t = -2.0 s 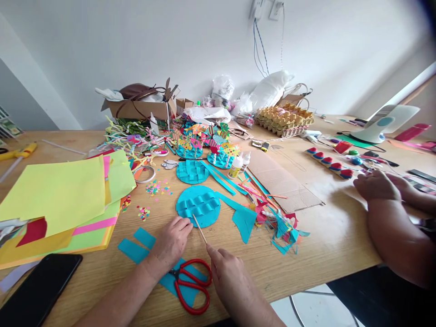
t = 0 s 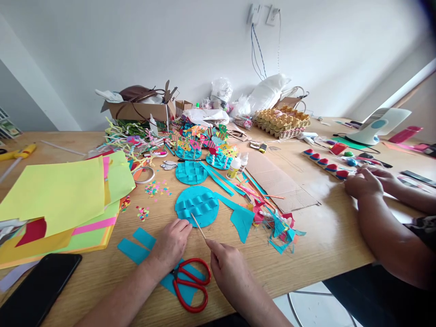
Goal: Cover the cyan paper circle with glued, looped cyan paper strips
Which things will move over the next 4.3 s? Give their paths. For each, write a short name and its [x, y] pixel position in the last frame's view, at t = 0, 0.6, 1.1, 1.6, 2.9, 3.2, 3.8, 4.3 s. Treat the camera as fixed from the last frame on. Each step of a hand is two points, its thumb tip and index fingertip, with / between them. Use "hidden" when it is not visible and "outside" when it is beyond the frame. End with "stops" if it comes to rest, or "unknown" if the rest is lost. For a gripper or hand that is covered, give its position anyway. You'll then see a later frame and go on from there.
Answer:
thin wooden stick: [202, 232] [210, 227] [212, 228] [211, 229] [222, 222] stops
left hand: [182, 234]/[193, 230] [182, 233]/[195, 228] [188, 236]/[202, 229] [192, 236]/[205, 227] [202, 232]/[212, 224] [207, 228]/[215, 221] stops
right hand: [215, 254]/[203, 243] [225, 253]/[212, 240] [228, 251]/[215, 240] [228, 252]/[214, 242] [238, 243]/[225, 234] stops

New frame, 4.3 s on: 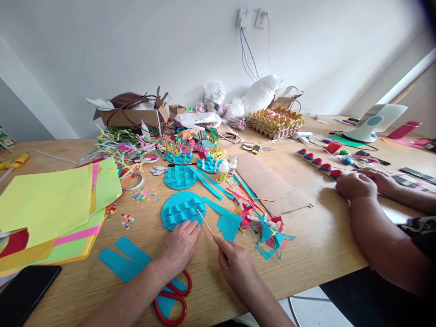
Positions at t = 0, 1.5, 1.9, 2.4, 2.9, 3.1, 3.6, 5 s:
thin wooden stick: [208, 227] [187, 235] [176, 240] [176, 239] [174, 239] [175, 232] [200, 238] [227, 228]
left hand: [192, 236]/[202, 228] [150, 235]/[167, 225] [147, 236]/[164, 228] [149, 237]/[166, 228] [148, 236]/[166, 228] [148, 238]/[166, 227] [159, 248]/[180, 240] [156, 213]/[166, 204]
right hand: [222, 250]/[210, 239] [201, 261]/[190, 247] [190, 263]/[180, 249] [190, 262]/[180, 251] [186, 254]/[174, 247] [189, 252]/[177, 243] [217, 263]/[206, 251] [232, 252]/[225, 261]

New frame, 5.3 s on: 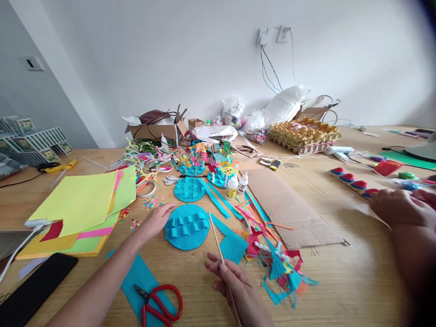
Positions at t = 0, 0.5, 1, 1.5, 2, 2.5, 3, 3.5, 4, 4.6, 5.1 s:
thin wooden stick: [222, 258] [217, 241] [209, 250] [180, 236] [183, 218] [188, 221] [180, 222] [180, 222] [172, 211] [184, 232] [197, 237]
cyan paper circle with looped strips: [187, 227] [186, 227] [182, 234] stops
left hand: [171, 210]/[178, 206] [172, 210]/[179, 206] [163, 222]/[169, 216] [157, 228]/[166, 220] [156, 241]/[164, 232] [157, 246]/[165, 235] [158, 245]/[166, 233] [156, 241]/[166, 232] [162, 233]/[169, 235] [167, 227]/[172, 216] [164, 228]/[164, 234]
right hand: [220, 262]/[209, 267] [212, 244]/[207, 253] [212, 247]/[206, 253] [209, 232]/[204, 237] [206, 222]/[201, 226] [207, 224]/[202, 228] [213, 242]/[210, 254] [217, 243]/[211, 236] [210, 232]/[211, 238] [214, 253]/[215, 260] [219, 257]/[216, 254]

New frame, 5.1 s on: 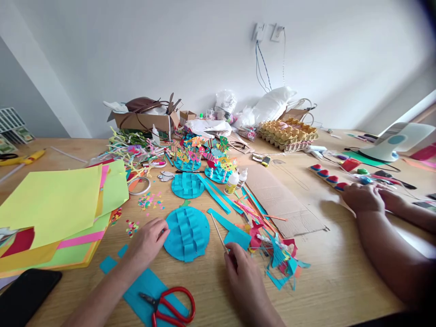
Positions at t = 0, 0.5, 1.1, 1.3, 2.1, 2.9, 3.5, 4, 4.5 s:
thin wooden stick: [221, 240] [226, 256] [221, 260] stops
long cyan paper strip: [221, 193] [221, 193] [221, 193] [220, 193] [219, 193] [232, 203] [181, 239] [140, 259] [153, 250]
left hand: [168, 228]/[167, 235] [165, 232]/[170, 234] [163, 230]/[169, 230] [163, 231]/[170, 231] [162, 230]/[169, 231] [159, 228]/[165, 228] [178, 223]/[183, 207] [150, 227]/[157, 222] [165, 228]/[170, 223]
right hand: [228, 253]/[223, 250] [231, 254]/[228, 256] [236, 209]/[235, 210] [238, 208]/[235, 209] [236, 207]/[234, 208] [240, 204]/[239, 204] [209, 277]/[204, 286] [213, 259]/[211, 237] [210, 241]/[207, 224]

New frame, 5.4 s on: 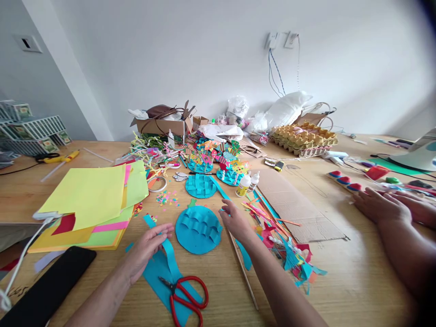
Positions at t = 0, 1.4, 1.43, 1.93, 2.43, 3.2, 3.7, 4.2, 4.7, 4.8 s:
long cyan paper strip: [166, 243] [186, 247] [188, 247] [203, 255] [175, 251] [116, 249] [112, 277] [108, 302] [105, 324] [110, 317]
glue bottle with yellow label: [243, 185] [243, 185] [243, 185] [243, 185] [243, 185] [246, 195] [238, 230] [227, 227] [218, 225] [217, 225]
left hand: [172, 231]/[174, 226] [180, 229]/[184, 211] [183, 231]/[187, 211] [182, 237]/[186, 224] [170, 232]/[170, 228] [123, 237]/[121, 243] [160, 261]/[175, 245] [162, 262]/[179, 256] [179, 266]/[194, 265] [182, 266]/[196, 265]
right hand: [222, 213]/[220, 202] [214, 255]/[209, 252] [213, 254]/[208, 247] [214, 270]/[218, 276] [246, 198]/[248, 192] [241, 212]/[240, 202] [241, 239]/[242, 234] [232, 231]/[235, 225] [218, 231]/[225, 221] [217, 230]/[225, 220]

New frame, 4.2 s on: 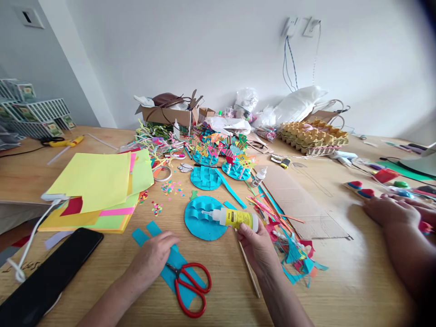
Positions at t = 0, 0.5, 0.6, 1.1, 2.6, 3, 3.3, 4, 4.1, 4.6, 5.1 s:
long cyan paper strip: [118, 281] [114, 300] [119, 295] [133, 290] [134, 298] stops
glue bottle with yellow label: [234, 219] [226, 217] [224, 216] [213, 222] [194, 208] [193, 207] [193, 207] stops
left hand: [168, 247]/[184, 243] [184, 253]/[198, 253] [186, 253]/[200, 253] [198, 252]/[206, 246] [198, 248]/[205, 239] stops
right hand: [240, 223]/[242, 217] [226, 221]/[232, 213] [225, 221]/[232, 212] [208, 230]/[218, 217] [186, 219]/[192, 209] [185, 216]/[192, 207] [184, 216]/[190, 207] [183, 214]/[188, 210] [183, 214]/[188, 210] [182, 214]/[188, 212] [187, 221]/[188, 210]

